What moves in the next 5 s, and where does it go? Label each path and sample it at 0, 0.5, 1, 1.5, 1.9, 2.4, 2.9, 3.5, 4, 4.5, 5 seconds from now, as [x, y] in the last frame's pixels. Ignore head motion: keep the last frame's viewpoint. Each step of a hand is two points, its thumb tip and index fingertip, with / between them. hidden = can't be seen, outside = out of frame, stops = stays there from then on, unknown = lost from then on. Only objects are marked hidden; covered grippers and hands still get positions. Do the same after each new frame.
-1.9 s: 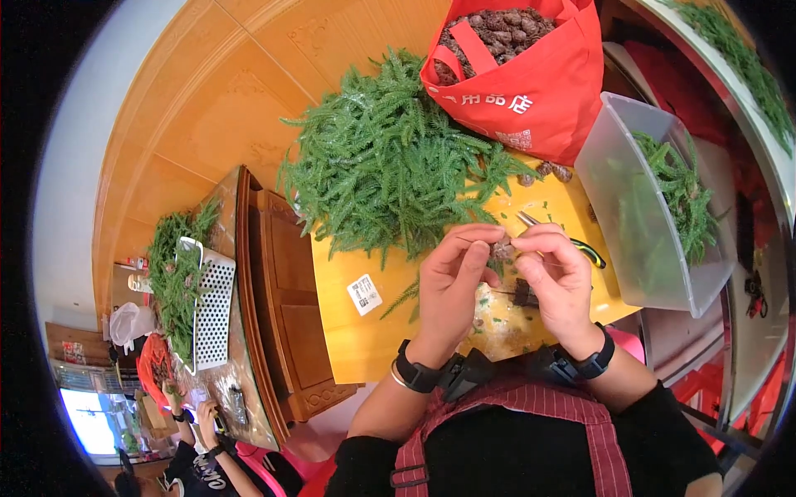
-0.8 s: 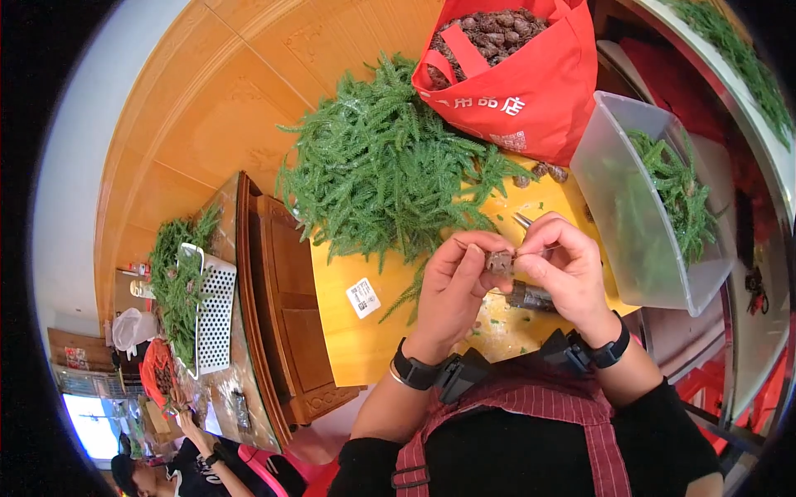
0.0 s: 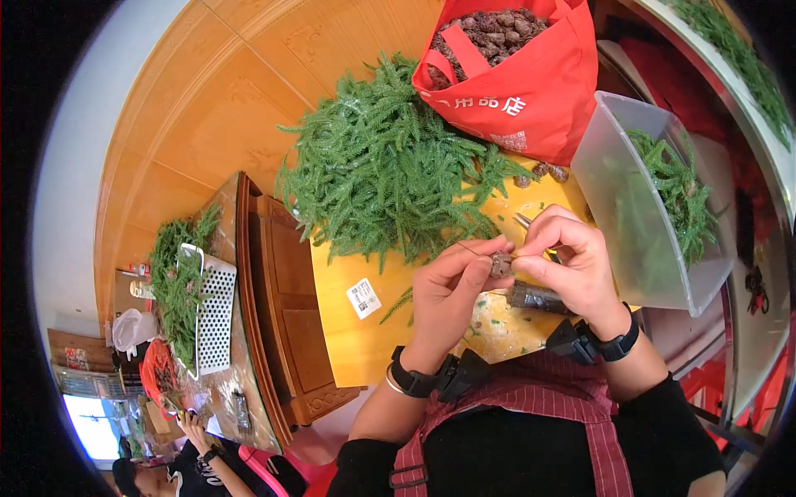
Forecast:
small pine cone with wire: [500, 265] [501, 269] [498, 278] [507, 300] [513, 302] [517, 313] [526, 316] [518, 310] [519, 309] [511, 297] [511, 292]
left hand: [482, 258]/[501, 246] [492, 268]/[503, 243] [494, 278]/[507, 258] [504, 304]/[524, 279] [511, 306]/[531, 280] [514, 318]/[536, 298] [521, 319]/[543, 303] [517, 311]/[536, 302] [516, 312]/[530, 306] [515, 307]/[523, 286] [507, 299]/[513, 273]
right hand: [518, 267]/[528, 258] [518, 274]/[528, 267] [521, 273]/[523, 264] [521, 297]/[518, 252] [529, 302]/[521, 243] [533, 282]/[520, 268] [521, 278]/[526, 273] [539, 286]/[527, 273] [533, 311]/[523, 289] [521, 301]/[529, 293] [536, 281]/[536, 262]

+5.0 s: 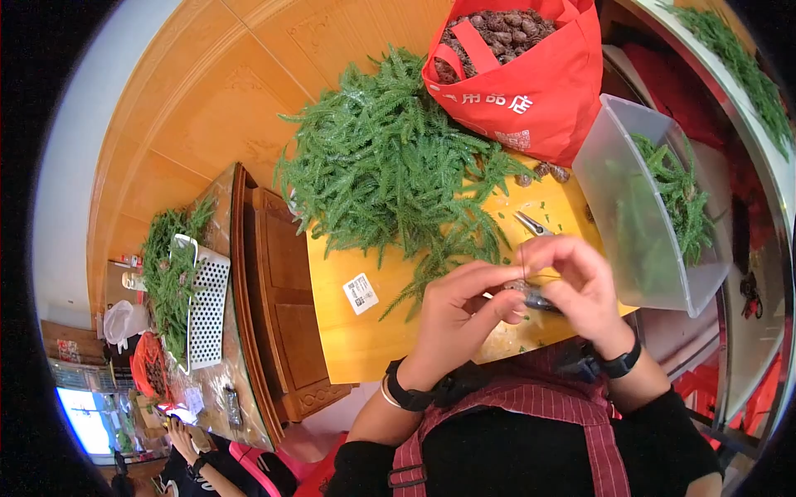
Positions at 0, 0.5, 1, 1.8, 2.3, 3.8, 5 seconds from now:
small pine cone with wire: [516, 288] [495, 284] [474, 279] [475, 289] [461, 278] [455, 258] [456, 321]
yellow and black needle-nose pliers: [539, 229] [549, 243] [571, 280] [561, 291] [557, 286] [550, 285] [555, 234]
green fir sprig: [432, 266] [432, 266] [432, 266] [432, 266] [432, 266] [432, 266] [445, 299]
left hand: [512, 295]/[519, 269] [490, 289]/[493, 266] [469, 286]/[469, 260] [473, 296]/[472, 273] [466, 278]/[463, 256] [465, 259]/[452, 236] [432, 293]/[419, 274]
right hand: [541, 278]/[542, 259] [570, 264]/[573, 244] [584, 310]/[583, 295] [575, 311]/[583, 294] [566, 306]/[586, 301] [568, 312]/[569, 309] [462, 316]/[452, 313]

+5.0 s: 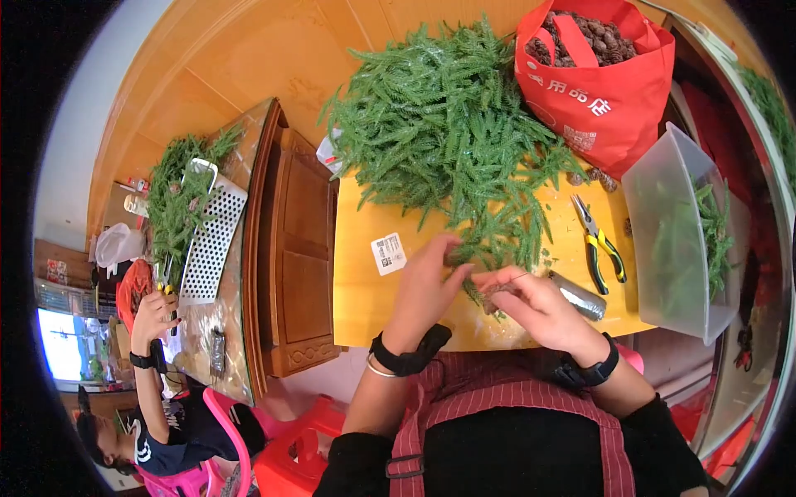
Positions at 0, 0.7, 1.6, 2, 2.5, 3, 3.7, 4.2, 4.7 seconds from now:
small pine cone with wire: [494, 299] [585, 294] [560, 311] [583, 312] [568, 297] [570, 296] [566, 283] stops
green fir sprig: [476, 276] [513, 275] [539, 256] [546, 264] [548, 263] [549, 259] [556, 262] [555, 263] [559, 269]
left hand: [467, 267]/[459, 244] [488, 256]/[486, 233] [510, 276]/[494, 225] [528, 272]/[518, 238] [535, 280]/[530, 245] [535, 278]/[535, 256] [544, 283]/[537, 259] [541, 276]/[544, 257] [558, 293]/[549, 265]
right hand: [501, 295]/[490, 290] [601, 285]/[579, 277] [566, 310]/[555, 297] [579, 316]/[571, 300] [560, 311]/[569, 287] [563, 308]/[569, 283] [557, 296]/[573, 272] [559, 291]/[575, 268] [557, 292]/[577, 276]

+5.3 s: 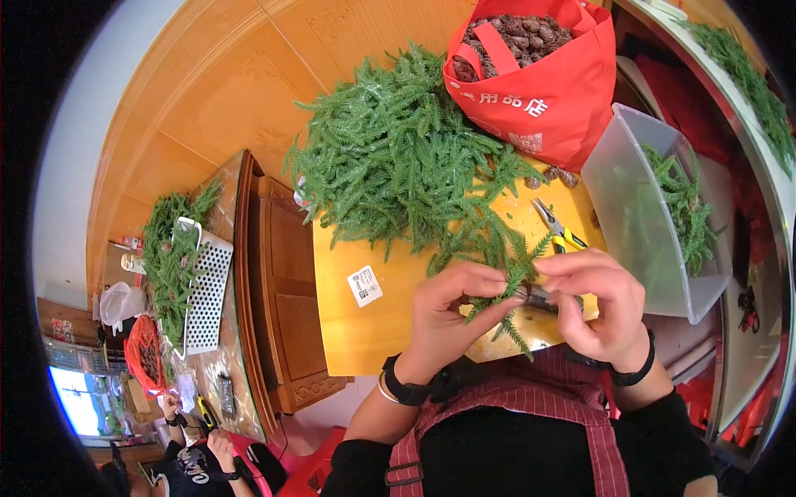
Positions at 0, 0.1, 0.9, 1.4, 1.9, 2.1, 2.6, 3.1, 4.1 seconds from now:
small pine cone with wire: [520, 293] [521, 296] hidden hidden [501, 308] [491, 320] [474, 328] [475, 351] hidden
yellow and black needle-nose pliers: [562, 235] [562, 235] [562, 235] [562, 235] [560, 234] [558, 240] [585, 293] [566, 310] [565, 283]
green fir sprig: [510, 287] [513, 289] [510, 310] [504, 261] [506, 286] [501, 295] [485, 309] [487, 332] [466, 282]
left hand: [510, 306]/[500, 293] [512, 309]/[504, 295] [514, 320]/[511, 305] [504, 296]/[511, 285] [494, 299]/[480, 279] [484, 307]/[467, 287] [471, 319]/[463, 293] [477, 342]/[471, 316] [474, 284]/[466, 271]
right hand: [547, 290]/[553, 273] [551, 284]/[552, 262] [528, 307]/[529, 289] [520, 284]/[531, 277] [568, 276]/[575, 248] [569, 267]/[577, 250] [604, 319]/[618, 307] [587, 325]/[595, 314] [583, 305]/[598, 297]

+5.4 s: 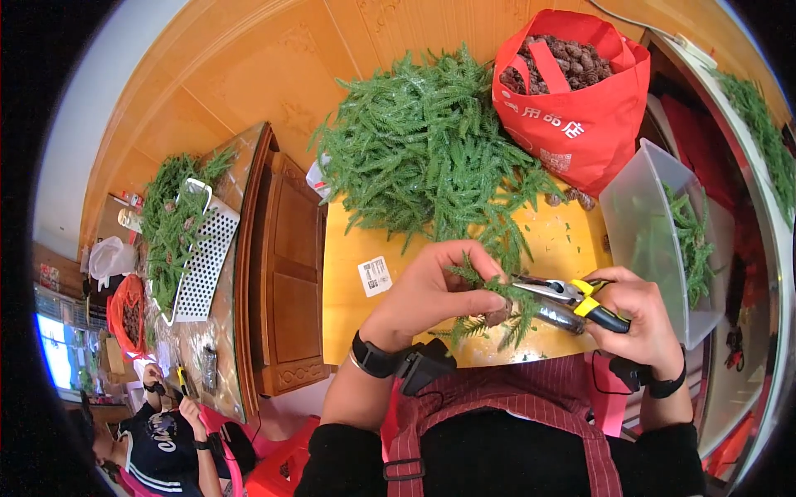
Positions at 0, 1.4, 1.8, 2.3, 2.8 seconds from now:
small pine cone with wire: [495, 313] [501, 334] [502, 328] [502, 321] hidden
green fir sprig: [502, 297] [510, 317] [497, 280] [513, 304] [503, 280]
left hand: [498, 306]/[492, 281] [500, 330]/[497, 302] [497, 282]/[492, 271] [502, 312]/[506, 285] [498, 282]/[504, 263]

